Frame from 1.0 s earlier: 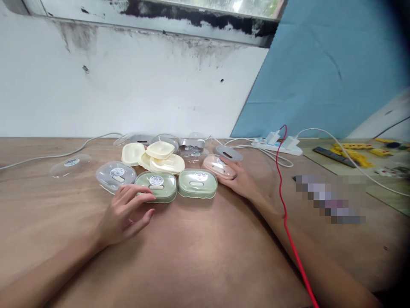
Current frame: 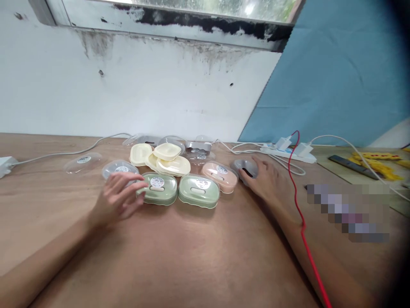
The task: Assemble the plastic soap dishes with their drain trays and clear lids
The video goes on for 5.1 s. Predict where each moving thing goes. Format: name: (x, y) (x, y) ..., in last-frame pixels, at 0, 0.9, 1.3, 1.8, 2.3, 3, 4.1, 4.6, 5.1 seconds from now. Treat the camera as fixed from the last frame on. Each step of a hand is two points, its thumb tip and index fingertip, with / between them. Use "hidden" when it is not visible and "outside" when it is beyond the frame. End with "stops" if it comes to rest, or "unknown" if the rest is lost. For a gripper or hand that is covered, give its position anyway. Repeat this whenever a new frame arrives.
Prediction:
green soap dish with clear lid: (199, 191) (199, 191) (199, 191) (199, 191) (199, 191) (212, 170) stops
gray slotted drain tray: (245, 168) (253, 158) (184, 230) (181, 229) (184, 220) (208, 198) (190, 211) (185, 213) (185, 214)
cream soap dish base: (167, 151) (167, 151) (167, 151) (169, 151) (178, 166) (177, 200) (167, 220) (184, 212) (184, 212)
left hand: (140, 190)/(145, 186) (89, 159)/(85, 154) (150, 191)/(157, 178) (167, 159)/(162, 149) (167, 186)/(167, 176) (156, 216)/(157, 210) (164, 233)/(166, 187) (166, 233)/(170, 193) (165, 227)/(171, 209)
right hand: (241, 168)/(251, 158) (248, 162)/(258, 149) (189, 261)/(175, 213) (181, 255)/(170, 214) (184, 241)/(175, 206) (201, 206)/(194, 183) (194, 230)/(187, 192) (188, 239)/(182, 193) (192, 239)/(185, 196)

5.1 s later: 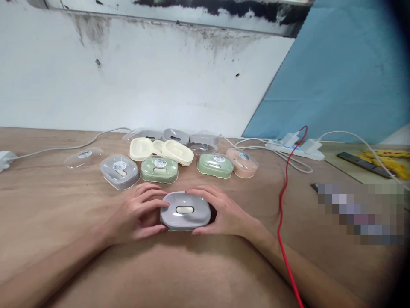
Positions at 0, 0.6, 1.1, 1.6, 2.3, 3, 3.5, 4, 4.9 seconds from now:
gray slotted drain tray: (185, 211) (184, 207) (173, 210) (173, 212) (175, 212) (176, 212) (203, 186) (207, 181) (202, 180)
cream soap dish base: (184, 210) (184, 206) (173, 209) hidden hidden hidden hidden hidden hidden
clear lid with sticker: (84, 157) (85, 158) (134, 173) (174, 207) (175, 208) (176, 208) (203, 181) (208, 177) (207, 176)
left hand: (164, 225)/(171, 207) (95, 163)/(78, 157) (140, 188)/(134, 159) (164, 230)/(172, 192) (162, 230)/(170, 192) (164, 228)/(169, 193) (151, 194)/(156, 177) (140, 179)/(141, 165) (142, 159)/(136, 163)
right hand: (192, 237)/(186, 193) (192, 233)/(184, 192) (188, 237)/(185, 180) (187, 231)/(180, 193) (189, 231)/(179, 197) (187, 237)/(177, 195) (208, 199)/(205, 173) (212, 192)/(210, 169) (206, 185)/(205, 170)

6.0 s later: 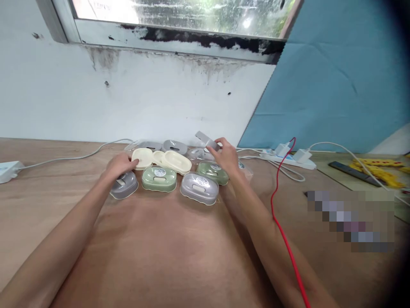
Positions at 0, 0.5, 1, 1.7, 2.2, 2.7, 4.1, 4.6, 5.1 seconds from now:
cream soap dish base: (142, 157) (150, 168) (179, 225) (179, 227) hidden hidden (173, 219) stops
gray slotted drain tray: (208, 141) (204, 146) (190, 161) (178, 201) (177, 220) (176, 221) (173, 220) stops
clear lid with sticker: hidden hidden hidden (200, 156) (200, 156) (200, 156) (200, 156) (200, 152) (191, 179)
left hand: (137, 162)/(134, 166) (147, 160)/(146, 167) (173, 207)/(178, 206) (162, 209)/(166, 190) (169, 237)/(167, 213) (166, 244)/(169, 203) (159, 237)/(161, 208) (162, 237)/(163, 205) (163, 212)/(159, 187)
right hand: (207, 147)/(213, 144) (208, 135)/(216, 142) (200, 166)/(206, 159) (188, 215)/(180, 187) (184, 243)/(171, 208) (182, 241)/(169, 208) (200, 164)/(195, 166) (206, 153)/(198, 151) (197, 156)/(190, 154)

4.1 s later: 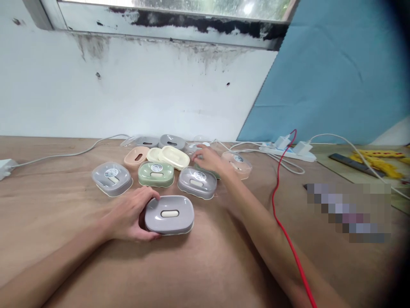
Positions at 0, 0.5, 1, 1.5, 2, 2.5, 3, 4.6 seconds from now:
gray slotted drain tray: (169, 215) (170, 214) (169, 213) (169, 213) (169, 213) (169, 214) (170, 213) (237, 171)
clear lid with sticker: (195, 149) (196, 145) (183, 173) (156, 189) (166, 198) (167, 207) (169, 207) (236, 166)
left hand: (156, 233)/(157, 204) (158, 232)/(159, 201) (159, 207)/(154, 182) (146, 194)/(147, 190) (160, 214)/(156, 178) (161, 223)/(159, 192) (160, 230)/(159, 195) (151, 202)/(154, 178)
right hand: (197, 159)/(193, 161) (203, 147)/(195, 145) (194, 150)/(186, 148) (176, 193)/(188, 197) (175, 187)/(167, 180) (180, 216)/(175, 199) (181, 226)/(173, 200) (231, 176)/(232, 164)

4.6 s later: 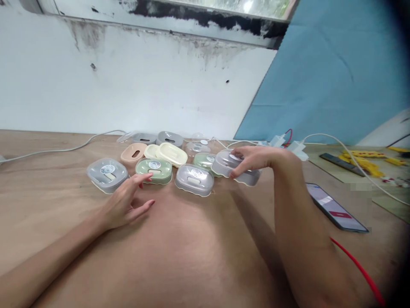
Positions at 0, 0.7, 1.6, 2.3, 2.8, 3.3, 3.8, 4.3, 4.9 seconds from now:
gray slotted drain tray: (235, 169) (233, 188) (231, 184) stops
clear lid with sticker: (235, 163) (234, 182) (231, 180) stops
cream soap dish base: (172, 154) (172, 154) (172, 151) (163, 190) (164, 203) (163, 205) (163, 203) (165, 213) (165, 213)
gray slotted drain tray: (169, 139) (169, 139) (169, 139) (169, 139) (169, 139) (169, 139) (175, 146) (168, 184) (184, 178)
left hand: (149, 199)/(152, 175) (152, 200)/(157, 180) (150, 200)/(157, 180) (156, 208)/(150, 170) (160, 228)/(162, 192) (159, 230)/(165, 193) (160, 220)/(162, 183) (150, 197)/(137, 186) (138, 192)/(130, 163)
right hand: (229, 174)/(230, 162) (238, 199)/(225, 173) (173, 165)/(175, 147) (174, 202)/(172, 179) (160, 158)/(163, 151) (172, 140)/(174, 134) (189, 150)/(187, 153) (179, 205)/(183, 188) (184, 202)/(189, 177)

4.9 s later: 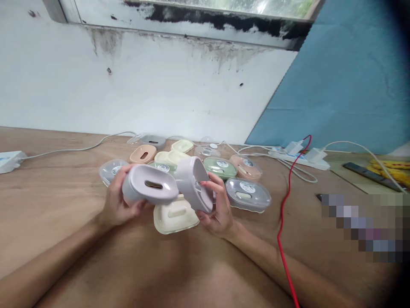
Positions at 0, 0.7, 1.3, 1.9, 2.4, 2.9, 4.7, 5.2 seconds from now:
cream soap dish base: (176, 216) (176, 216) (177, 220) (173, 216) (174, 216) (172, 213) (170, 203) (172, 206)
gray slotted drain tray: (195, 184) (177, 214) (177, 223) (173, 220) (174, 219) (172, 217) (171, 205) (173, 208)
gray slotted drain tray: (151, 185) (135, 158) (137, 154) stops
left hand: (148, 195)/(141, 166) (137, 168)/(119, 158) (167, 248)/(180, 198) (163, 244)/(175, 199) (165, 237)/(174, 198) (159, 229)/(173, 197) (161, 218)/(169, 188) (161, 222)/(171, 190)
right hand: (194, 209)/(201, 183) (186, 235)/(180, 198) (185, 246)/(180, 202) (183, 241)/(174, 207) (183, 244)/(172, 198) (179, 240)/(173, 201) (200, 158)/(201, 153) (194, 160)/(200, 151)

